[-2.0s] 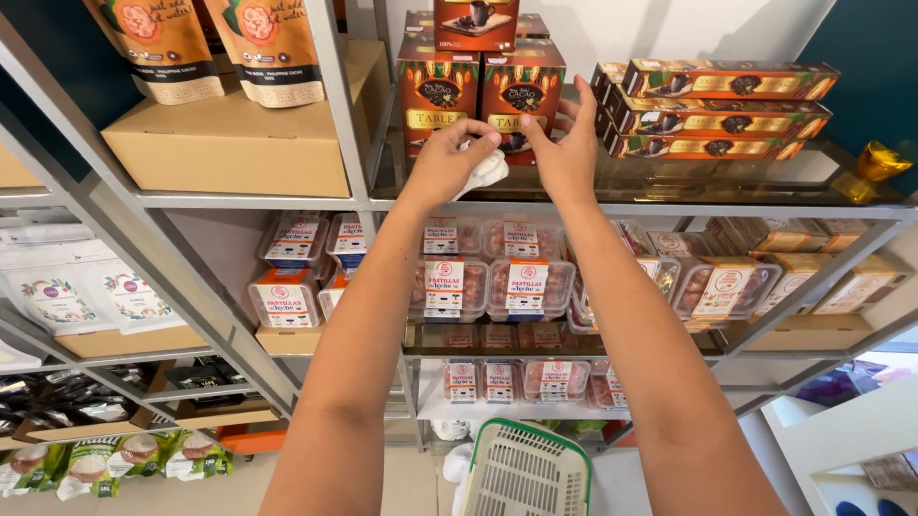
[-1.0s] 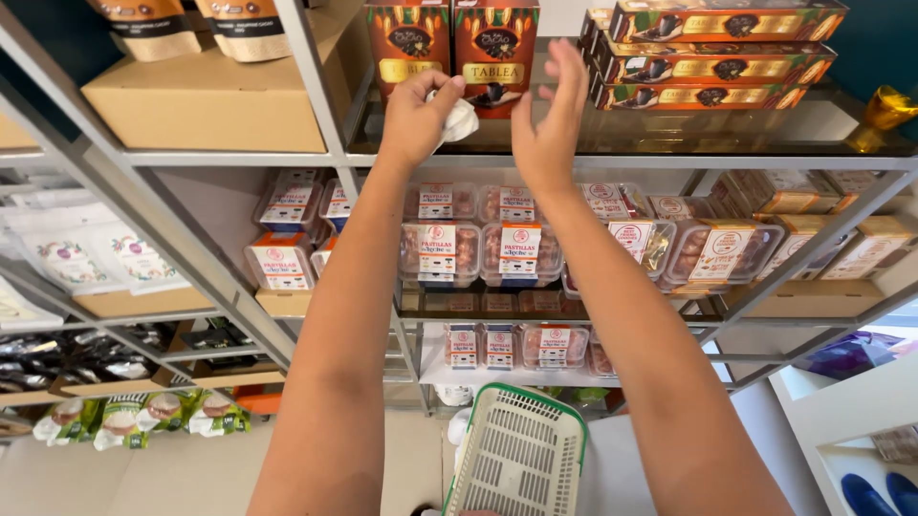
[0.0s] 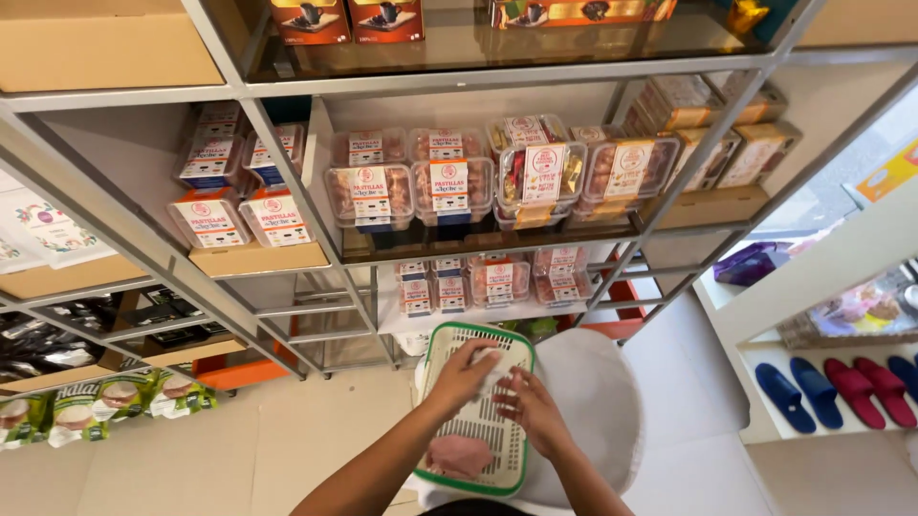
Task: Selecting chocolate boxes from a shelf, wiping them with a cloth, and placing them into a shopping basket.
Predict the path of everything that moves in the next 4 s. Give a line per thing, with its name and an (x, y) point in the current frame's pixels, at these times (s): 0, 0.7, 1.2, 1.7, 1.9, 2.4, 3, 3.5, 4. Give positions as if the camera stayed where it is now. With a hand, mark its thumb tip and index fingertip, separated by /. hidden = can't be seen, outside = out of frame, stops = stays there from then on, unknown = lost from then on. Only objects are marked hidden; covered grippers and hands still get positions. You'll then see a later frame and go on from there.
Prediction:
crumpled white cloth: (492, 364) (470, 465) (521, 452) (640, 463) (686, 465) (634, 360) (588, 186) (516, 39) (606, 35)
left hand: (496, 355)/(497, 346) (454, 453)/(464, 441) (481, 447)/(491, 433) (627, 469)/(638, 452) (680, 485)/(690, 462) (632, 395)/(636, 356) (558, 210)/(581, 182) (495, 52)/(512, 34) (583, 52)/(597, 41)
right hand: (520, 379)/(509, 369) (493, 453)/(490, 439) (537, 442)/(536, 438) (659, 457)/(649, 449) (694, 454)/(678, 438) (649, 356)/(640, 348) (643, 199)/(617, 193) (702, 52)/(698, 39) (729, 56)/(714, 48)

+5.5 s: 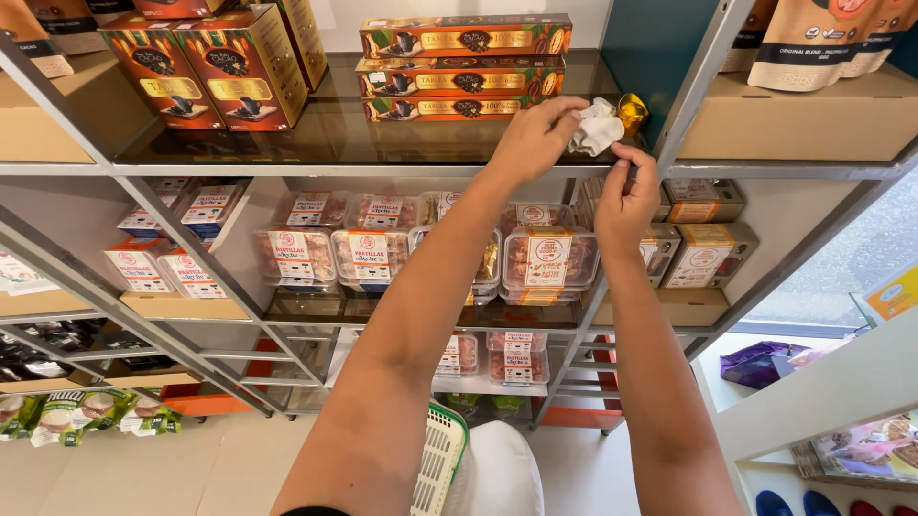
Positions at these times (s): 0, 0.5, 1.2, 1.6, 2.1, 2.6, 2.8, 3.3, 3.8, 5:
pair of long orange chocolate boxes: (463, 59) (463, 59) (463, 59) (463, 59) (463, 59) (463, 59) (463, 59) (481, 53) (478, 60) (476, 65)
left hand: (573, 120)/(582, 107) (564, 137)/(581, 136) (409, 345)/(421, 337) (391, 358)/(404, 348) (387, 343)/(400, 335) (398, 192)/(409, 175) (374, 103)/(378, 83) (365, 49)/(377, 42) (369, 50)/(377, 43) (358, 55)/(372, 55)
right hand: (621, 165)/(618, 150) (626, 162)/(611, 156) (517, 264)/(527, 239) (477, 315)/(483, 296) (455, 325)/(462, 306) (522, 143)/(532, 115) (560, 87)/(585, 61) (594, 60)/(618, 44) (581, 67)/(586, 42) (572, 64)/(593, 42)

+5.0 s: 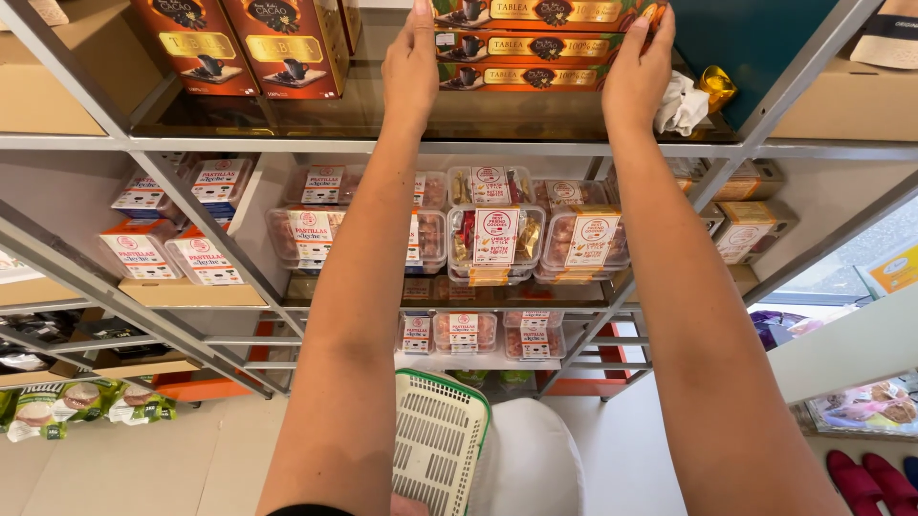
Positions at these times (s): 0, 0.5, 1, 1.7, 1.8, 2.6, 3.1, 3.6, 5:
pair of long orange chocolate boxes: (542, 24) (556, 25) (542, 20) (517, 72) (498, 108) (423, 365) (422, 409) (416, 421) (420, 447)
left hand: (421, 10)/(423, 10) (440, 17)/(424, 0) (434, 36)/outside (405, 70)/(403, 44) (400, 107)/(384, 57) (369, 376)/(350, 335) (380, 416)/(360, 391) (377, 401)/(365, 407) (387, 412)/(405, 410)
right hand: (643, 25)/(665, 1) (652, 27)/(663, 5) (618, 46)/(659, 0) (648, 57)/(667, 22) (643, 103)/(667, 58) (488, 398)/(523, 376) (467, 431)/(490, 410) (453, 436)/(473, 424) (451, 432)/(449, 422)

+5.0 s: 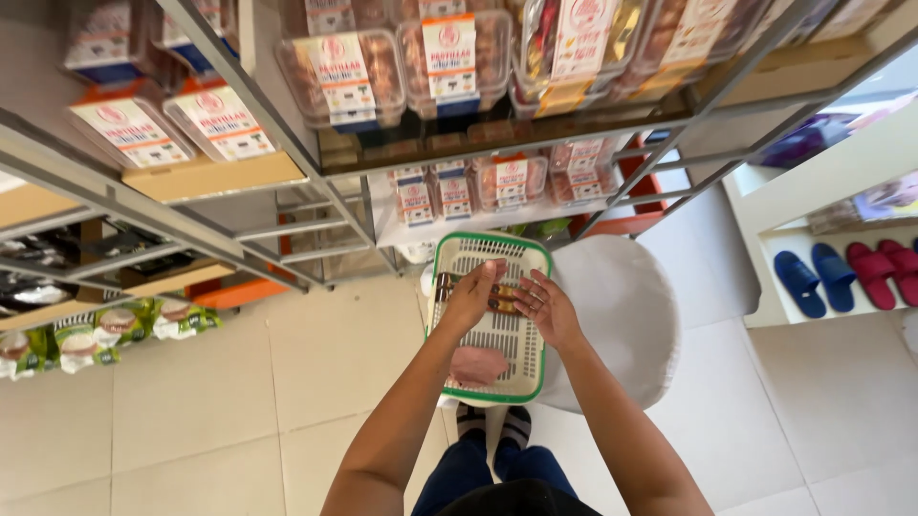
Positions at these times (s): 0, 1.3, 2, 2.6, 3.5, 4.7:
left hand: (495, 260)/(501, 260) outside outside outside outside outside
right hand: (542, 277)/(533, 270) outside outside outside outside outside

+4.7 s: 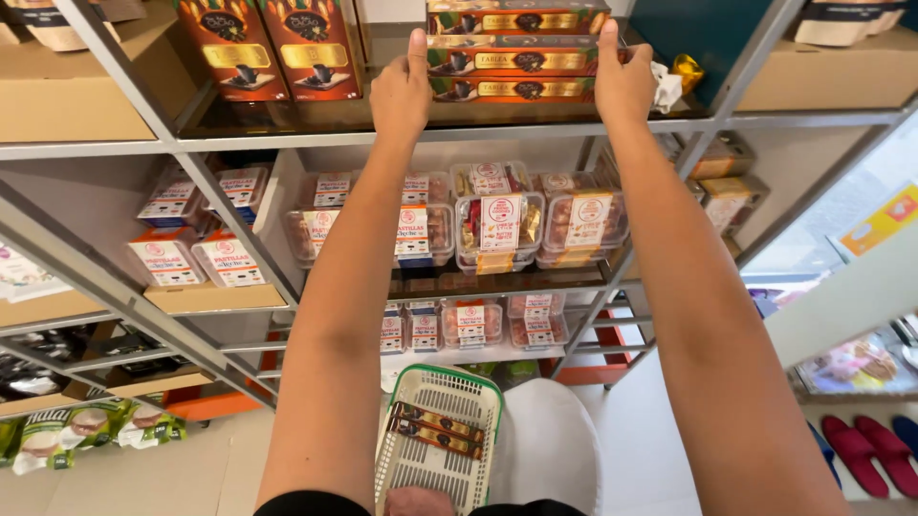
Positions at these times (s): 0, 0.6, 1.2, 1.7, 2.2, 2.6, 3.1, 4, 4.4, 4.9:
pair of long brown and orange chocolate boxes: (514, 69) (489, 136) (451, 337) (434, 452) (432, 458) (425, 445) (440, 443) (433, 460) stops
left hand: (419, 38)/(425, 76) (370, 123)/(380, 95) (365, 345)/(355, 308) (373, 454)/(361, 431) (380, 449)/(370, 434) (385, 439)/(373, 424) (404, 434)/(394, 418) (407, 456)/(426, 437) (449, 456)/(472, 436) (471, 439)/(474, 406)
right hand: (610, 29)/(618, 58) (600, 121)/(619, 120) (535, 338)/(562, 339) (493, 454)/(510, 458) (479, 468)/(495, 475) (476, 448)/(484, 454) (490, 459)/(481, 463) (484, 463)/(475, 455) (514, 454)/(504, 444) (534, 415)/(524, 405)

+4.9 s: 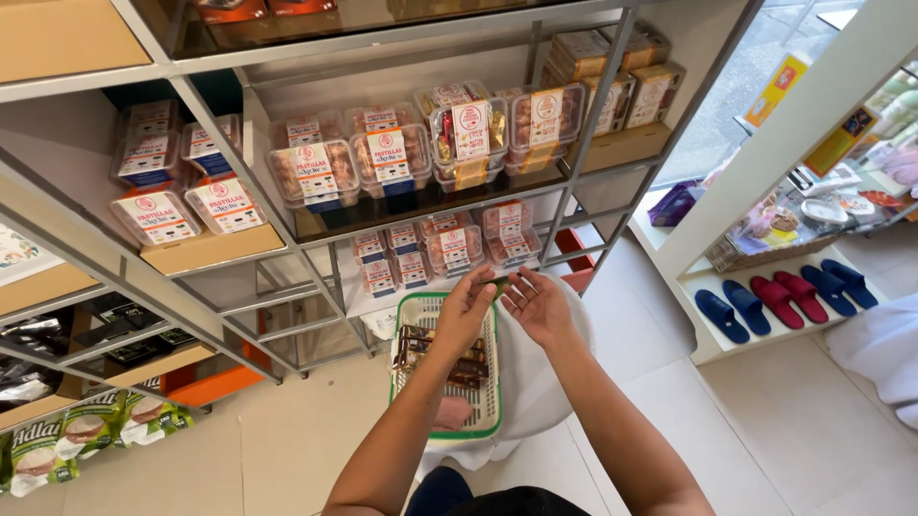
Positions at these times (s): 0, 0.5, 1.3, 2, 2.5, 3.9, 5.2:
left hand: (492, 288)/(488, 264) (469, 172)/(469, 147) outside outside outside outside outside
right hand: (535, 273)/(525, 269) (541, 163)/(532, 157) outside outside outside outside outside

